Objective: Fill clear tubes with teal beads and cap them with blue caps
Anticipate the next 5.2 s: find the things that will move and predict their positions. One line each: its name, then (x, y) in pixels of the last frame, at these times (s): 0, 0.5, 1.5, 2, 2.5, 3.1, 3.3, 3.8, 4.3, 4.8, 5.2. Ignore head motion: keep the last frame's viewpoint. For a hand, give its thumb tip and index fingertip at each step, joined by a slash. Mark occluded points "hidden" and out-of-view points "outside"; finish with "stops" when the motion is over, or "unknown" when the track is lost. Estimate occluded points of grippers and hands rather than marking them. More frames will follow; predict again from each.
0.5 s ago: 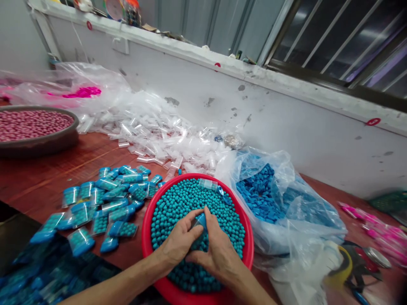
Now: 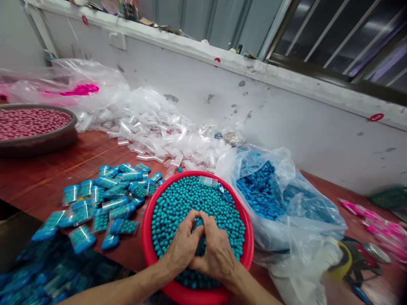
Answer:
clear plastic tube: (207, 181) (207, 181) (220, 221) (203, 226) (202, 220) (194, 220) (192, 224) (193, 228) (196, 230) (199, 230) (199, 232)
clear plastic tube: hidden hidden (188, 196) (192, 189) stops
blue plastic cap: hidden (225, 252) (225, 252) (225, 252) (225, 252) (225, 252) (225, 252) (215, 233) (201, 223) stops
left hand: (205, 224)/(207, 221) (141, 188)/(138, 169) (189, 203)/(191, 188) (192, 230)/(191, 231) (203, 221)/(205, 219) (199, 216)/(198, 212) (197, 214)/(195, 219) (200, 220)/(199, 223) (203, 225)/(203, 223) (206, 229)/(209, 216) (207, 227)/(205, 215)
right hand: (188, 252)/(199, 211) (216, 194)/(215, 184) (225, 223)/(219, 217) (209, 230)/(204, 221) (213, 215)/(206, 212) (226, 242)/(216, 233) (226, 238)/(217, 229) (217, 236)/(214, 223) (208, 225)/(201, 214) (211, 221)/(202, 218) (209, 229)/(200, 223)

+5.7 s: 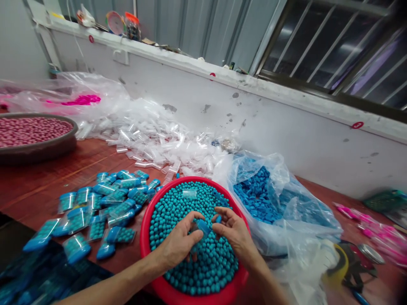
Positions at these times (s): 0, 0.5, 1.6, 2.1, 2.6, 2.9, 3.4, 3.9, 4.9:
clear plastic tube: (189, 194) (189, 194) (187, 190) (194, 214) (200, 218) (199, 216) (199, 223) (193, 225) (188, 227)
blue plastic cap: (203, 225) (203, 214) hidden hidden hidden hidden hidden hidden hidden
blue plastic cap: hidden hidden hidden hidden hidden hidden (224, 198) (215, 194) (214, 231)
left hand: (204, 231)/(205, 222) (208, 221)/(209, 211) (160, 190)/(164, 179) (185, 221)/(187, 220) (206, 217)/(205, 217) (203, 215)/(202, 211) (206, 220)/(202, 221) (201, 218)/(197, 221) (196, 219)/(193, 222)
right hand: (212, 224)/(211, 210) (192, 242)/(200, 210) (189, 195)/(191, 188) (206, 214)/(203, 203) (208, 208)/(205, 207) (207, 222)/(201, 217) (207, 225)/(206, 229) (216, 200)/(215, 200) (221, 227)/(218, 225)

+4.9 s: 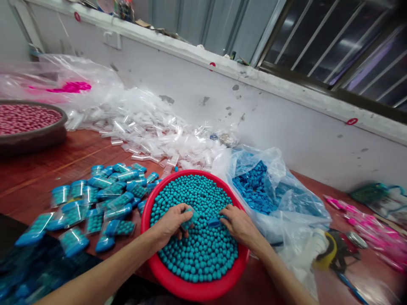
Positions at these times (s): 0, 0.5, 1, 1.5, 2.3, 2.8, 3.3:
clear plastic tube: (188, 219) (189, 222) (190, 222) (194, 220) (199, 220) (202, 217) (194, 214)
blue plastic cap: (214, 222) (211, 213) (211, 205) (199, 212) (204, 212) (203, 206) (196, 204)
left hand: (196, 211)/(193, 214) (198, 216)/(195, 217) (199, 216)/(198, 214) (200, 214)/(200, 205) (204, 217)/(206, 206) (208, 211)/(209, 205) (194, 208)/(198, 203)
right hand: (220, 218)/(217, 216) (212, 219)/(213, 217) (216, 212)/(209, 206) (204, 217)/(199, 221) (209, 214)/(207, 204) (194, 233)/(201, 201) (190, 234)/(200, 201)

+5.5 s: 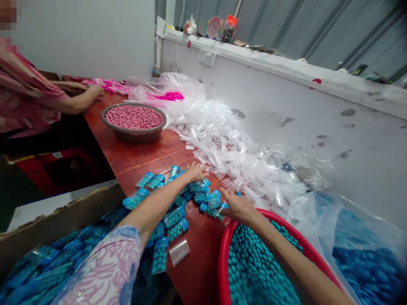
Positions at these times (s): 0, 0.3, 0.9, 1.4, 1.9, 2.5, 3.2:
pile of capped bead tubes: (178, 199) (176, 203) (160, 223) (143, 237) (72, 269) stops
clear plastic tube: (179, 252) (179, 252) (179, 252) (179, 252) (163, 260) (190, 216) (191, 212)
left hand: (207, 176)/(206, 168) (204, 187)/(202, 181) (180, 205)/(182, 198) (135, 222)/(141, 207) (181, 230)/(183, 213) (160, 208)/(165, 198) (139, 213)/(142, 201)

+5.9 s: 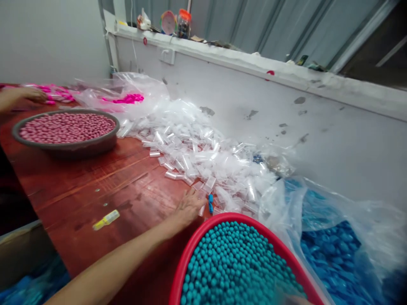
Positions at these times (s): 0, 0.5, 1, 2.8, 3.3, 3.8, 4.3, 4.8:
clear plastic tube: hidden hidden (291, 302) hidden (246, 270) stops
blue plastic cap: (211, 202) (214, 204) (276, 221) hidden hidden hidden hidden hidden
bunch of empty clear tubes: (226, 191) (226, 191) (226, 191) hidden (232, 192) (252, 204) (254, 248) outside
left hand: (200, 205)/(205, 205) (216, 203)/(216, 202) (287, 228)/(281, 233) unknown

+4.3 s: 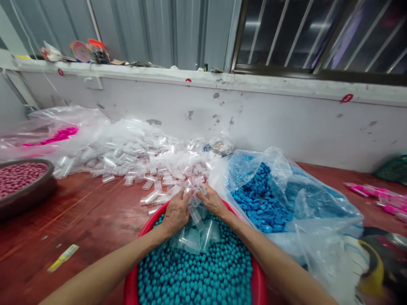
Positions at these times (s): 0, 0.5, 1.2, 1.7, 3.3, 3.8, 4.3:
bunch of empty clear tubes: (194, 212) (200, 234) (195, 233) (190, 234) (189, 233) (190, 233) (187, 233)
left hand: (189, 207)/(193, 191) (195, 227)/(205, 211) (190, 233)/(192, 228) (164, 296)/(172, 284) unknown

